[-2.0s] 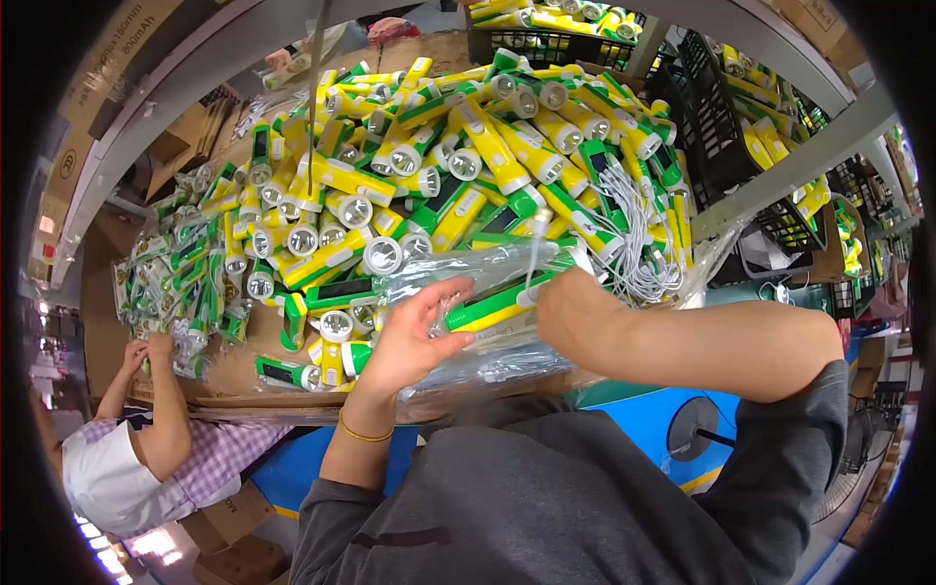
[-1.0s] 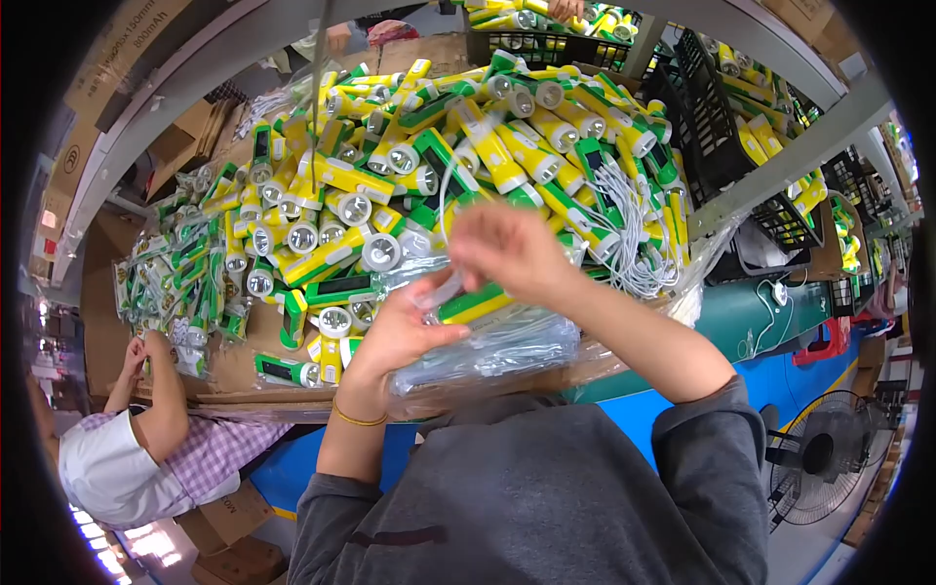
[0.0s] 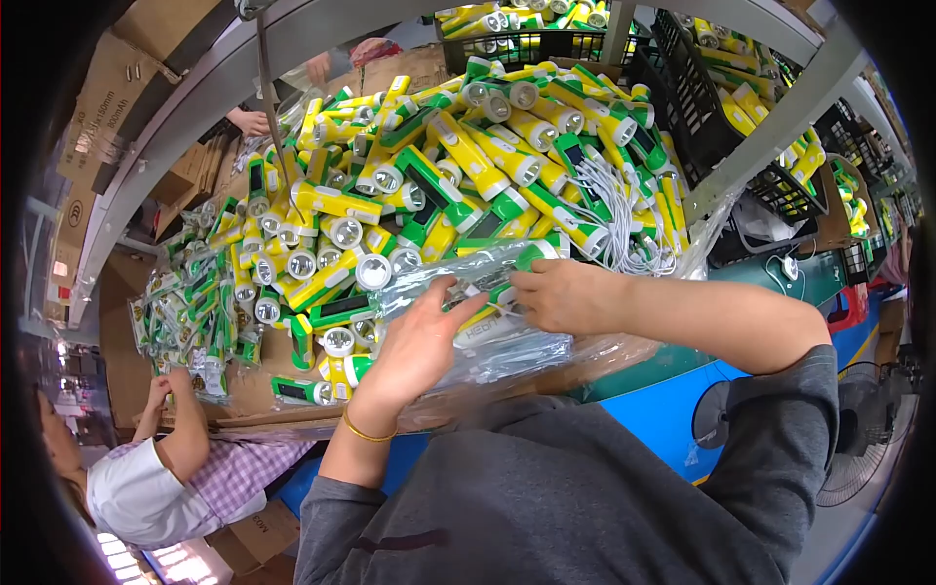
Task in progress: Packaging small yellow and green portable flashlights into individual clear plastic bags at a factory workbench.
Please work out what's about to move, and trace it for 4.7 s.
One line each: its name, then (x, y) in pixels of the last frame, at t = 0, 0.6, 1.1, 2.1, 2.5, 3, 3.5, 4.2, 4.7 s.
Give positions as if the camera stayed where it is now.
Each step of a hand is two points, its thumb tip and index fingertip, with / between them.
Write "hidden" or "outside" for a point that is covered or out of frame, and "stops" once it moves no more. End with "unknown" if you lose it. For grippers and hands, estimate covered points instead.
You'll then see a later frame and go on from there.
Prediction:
yellow and green flashlight: (494, 298) (476, 273) (501, 284) hidden hidden hidden hidden hidden hidden
clear plastic blister pack: (471, 285) (474, 268) (501, 291) hidden hidden hidden hidden hidden hidden
left hand: (436, 330)/(474, 298) (421, 308)/(423, 298) (440, 298)/(439, 292) (444, 343)/(446, 308) (465, 355)/(468, 323) (454, 354)/(449, 322) (424, 318)/(426, 312) (469, 342)/(466, 332) (468, 327)/(469, 320)
right hand: (554, 313)/(540, 308) (531, 256)/(542, 247) (544, 278)/(546, 279) (681, 316)/(492, 217) (684, 260)/(594, 260) (749, 294)/(668, 237) (745, 279)/(603, 184) (499, 335)/(496, 321) (492, 324)/(489, 315)

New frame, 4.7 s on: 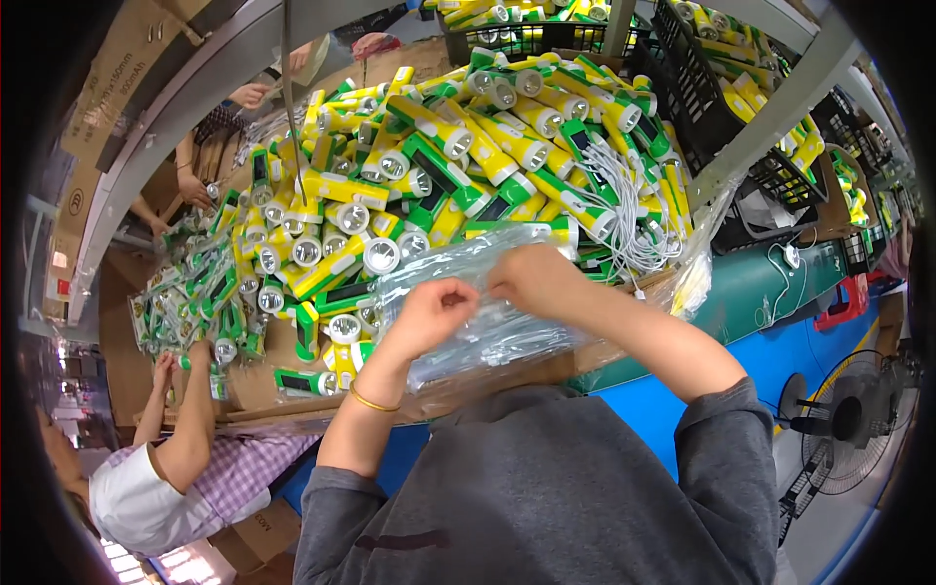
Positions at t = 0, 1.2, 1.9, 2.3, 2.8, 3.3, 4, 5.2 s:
clear plastic blister pack: (471, 285) (487, 250) (473, 283) (491, 272) (478, 261) (475, 266) (464, 272) (230, 275)
yellow and green flashlight: hidden hidden (542, 141) (494, 280) (483, 254) (475, 279) (471, 272) (233, 274)
white charging cable: hidden hidden hidden hidden (630, 210) (441, 301) (492, 292) hidden
left hand: (478, 309)/(478, 302) (421, 285)/(416, 274) (414, 304)/(420, 284) (426, 312)/(441, 260) (419, 314)/(441, 283) (429, 315)/(424, 262) (428, 312)/(431, 262) (190, 289)/(190, 290)
right hand: (502, 305)/(499, 296) (575, 266)/(575, 253) (518, 172)/(514, 138) (502, 290)/(485, 269) (644, 199)/(647, 197) (469, 274)/(467, 274) (538, 265)/(523, 248) (535, 266)/(525, 242)

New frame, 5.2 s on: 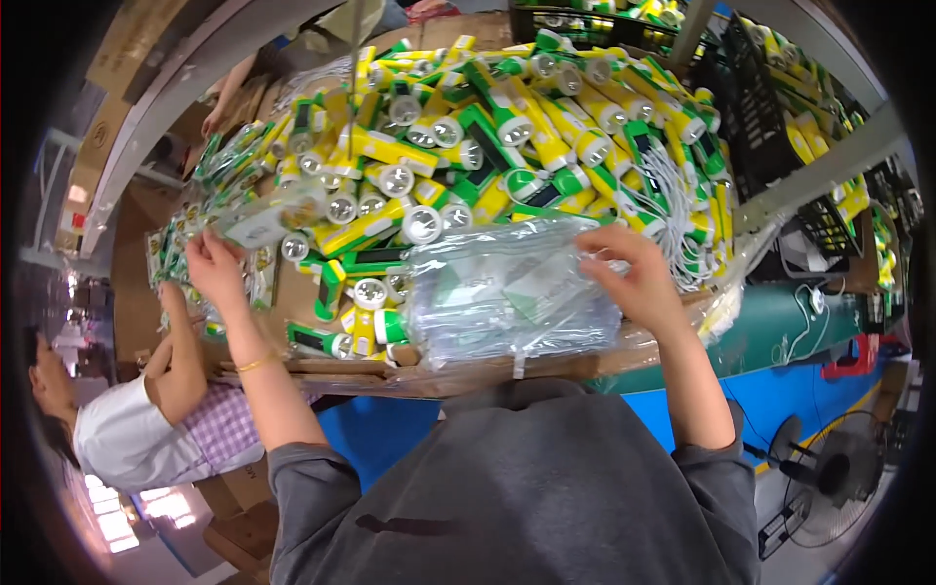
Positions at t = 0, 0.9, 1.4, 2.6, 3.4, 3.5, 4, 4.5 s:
clear plastic blister pack: (512, 278) (552, 275) (553, 273) (518, 276) (545, 263) (558, 259) (544, 256) (517, 253)
yellow and green flashlight: hidden hidden hidden (515, 139) (560, 258) (574, 269) (558, 269) (541, 268)
white charging cable: hidden hidden hidden hidden hidden hidden (691, 212) (525, 257)
left hand: (219, 229)/(218, 230) (483, 265)/(489, 257) (501, 277)/(507, 264) (427, 308)/(450, 301) (471, 295)/(512, 248) (487, 289)/(531, 253) (477, 297)/(498, 265) (497, 304)/(500, 252)
right hand: (587, 266)/(582, 240) (528, 276)/(540, 271) (541, 277)/(544, 275) (526, 171)/(533, 136) (538, 273)/(533, 253) (556, 280)/(547, 256) (694, 175)/(694, 178) (562, 279)/(564, 279)

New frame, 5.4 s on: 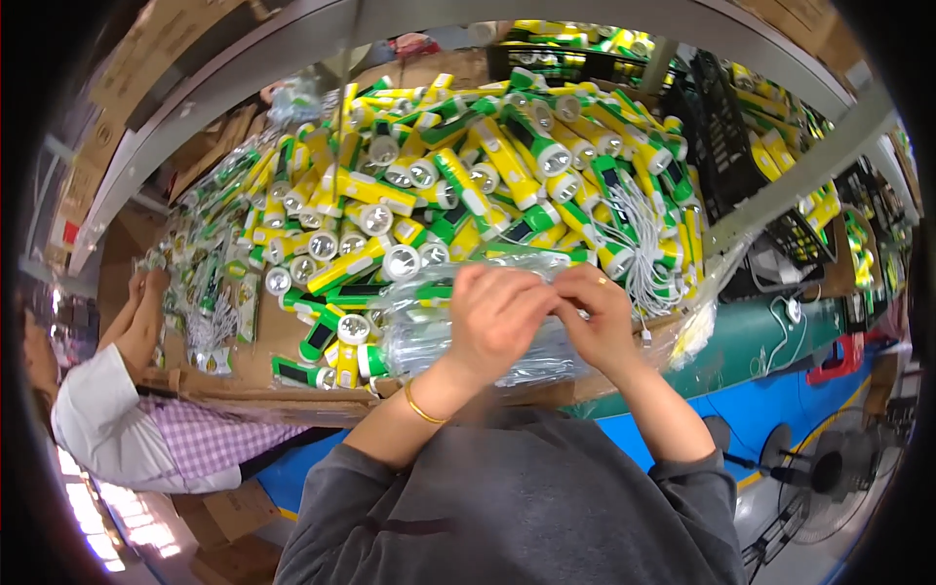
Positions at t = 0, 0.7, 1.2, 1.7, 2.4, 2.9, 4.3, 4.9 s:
clear plastic blister pack: (490, 285) (233, 254) hidden hidden hidden hidden hidden hidden
yellow and green flashlight: (475, 292) (236, 254) hidden hidden hidden hidden hidden hidden
clear plastic blister pack: hidden (479, 310) (486, 307) (498, 301) (490, 268) (498, 294) (504, 286) (482, 291)
yellow and green flashlight: (535, 143) (535, 143) (535, 143) (535, 143) (535, 143) (537, 161) (511, 289) (489, 304)
white charging cable: hidden hidden hidden hidden hidden hidden (654, 219) (485, 266)
left hand: (543, 305)/(546, 284) (222, 273)/(217, 269) (465, 329)/(465, 319) (461, 332)/(464, 324) (406, 299)/(404, 289) (408, 322)/(404, 309) (433, 316)/(452, 285) (442, 331)/(442, 278)
right hand: (555, 300)/(553, 293) (515, 321)/(512, 300) (494, 327)/(497, 320) (564, 308)/(564, 304) (570, 285)/(570, 272) (534, 183)/(546, 144) (647, 181)/(652, 166) (516, 303)/(516, 299)

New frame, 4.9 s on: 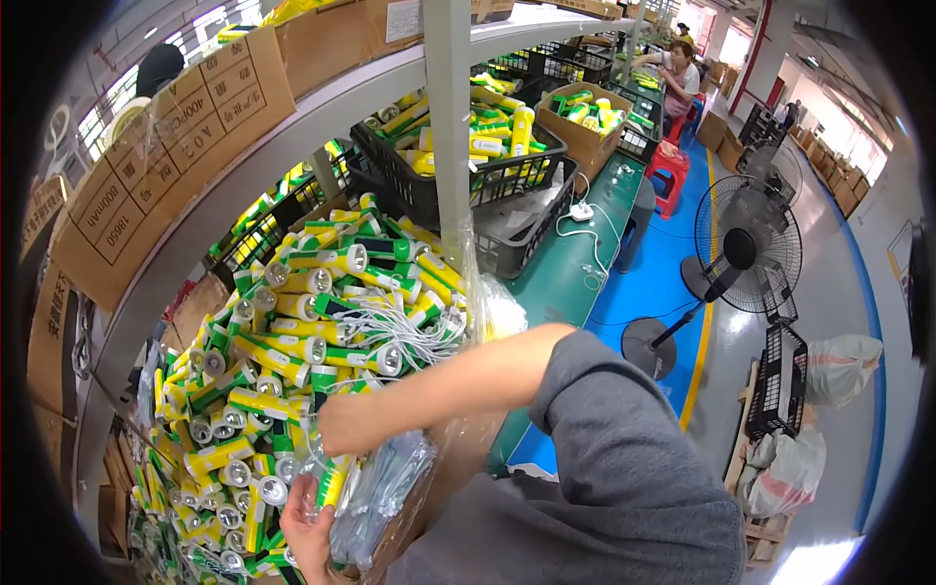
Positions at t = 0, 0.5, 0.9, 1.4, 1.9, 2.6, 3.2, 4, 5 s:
yellow and green flashlight: (335, 468) (331, 457) (334, 442) (336, 446) hidden hidden hidden hidden hidden
white charging cable: (312, 446) (344, 460) hidden hidden hidden hidden hidden hidden hidden
clear plastic blister pack: hidden hidden hidden hidden (347, 467) (347, 459) (340, 461) (338, 461) (326, 475)
left hand: (331, 508)/(301, 475) (336, 507)/(313, 475) (330, 469)/(317, 454) (286, 484)/(277, 477) (178, 554)/(169, 554) (339, 490)/(331, 477) (329, 500)/(328, 492) (322, 507)/(315, 498) (341, 515)/(315, 480)
right hand: (353, 450)/(352, 447) (372, 418)/(338, 413) (349, 434)/(341, 430) (337, 420)/(338, 413) (357, 494)/(356, 479) (346, 472)/(346, 463) (365, 432)/(364, 425) (352, 410)/(355, 398) (367, 448)/(338, 445)

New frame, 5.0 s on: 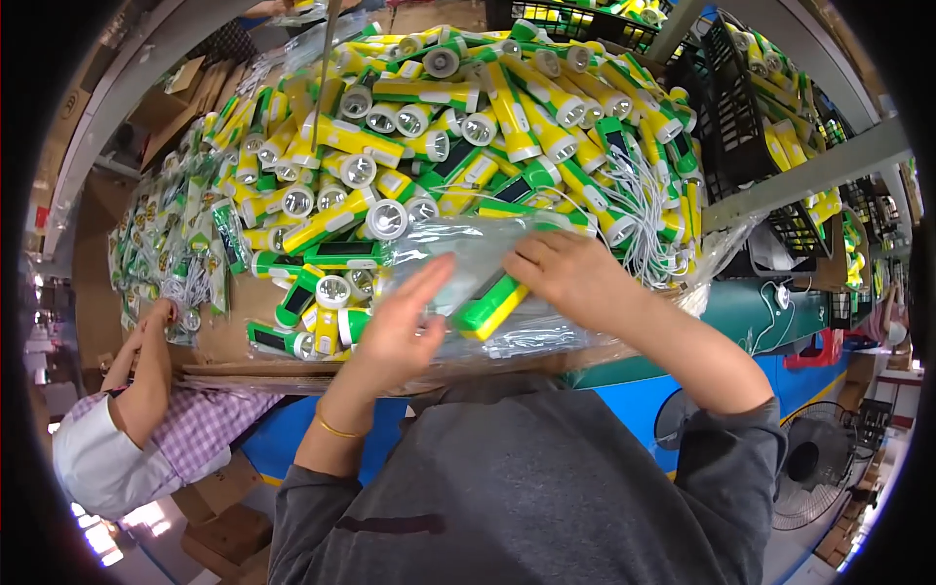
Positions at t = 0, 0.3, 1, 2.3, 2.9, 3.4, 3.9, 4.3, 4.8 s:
clear plastic blister pack: (468, 271) (457, 270) (453, 267) (473, 257) (483, 239) (514, 257) (221, 222) hidden hidden
yellow and green flashlight: (509, 290) (472, 277) (466, 279) (496, 264) (483, 235) (513, 258) hidden hidden hidden
white charging cable: hidden hidden (430, 293) (512, 285) hidden hidden hidden hidden hidden
clear plastic blister pack: hidden hidden hidden hidden hidden hidden (468, 289) (477, 275) (478, 270)
left hand: (435, 318)/(450, 264) (435, 318)/(457, 268) (422, 314)/(437, 254) (426, 313)/(464, 257) (442, 253)/(448, 236) (379, 234)/(382, 230) (224, 244)/(221, 227) (468, 318)/(473, 296) (457, 278)/(460, 262)
right hand: (533, 286)/(513, 257) (491, 262)/(497, 245) (494, 258)/(493, 258) (573, 288)/(564, 281) (512, 236)/(520, 226) (618, 236)/(612, 236) (480, 317)/(487, 301) (527, 320)/(535, 307) (486, 277)/(483, 270)

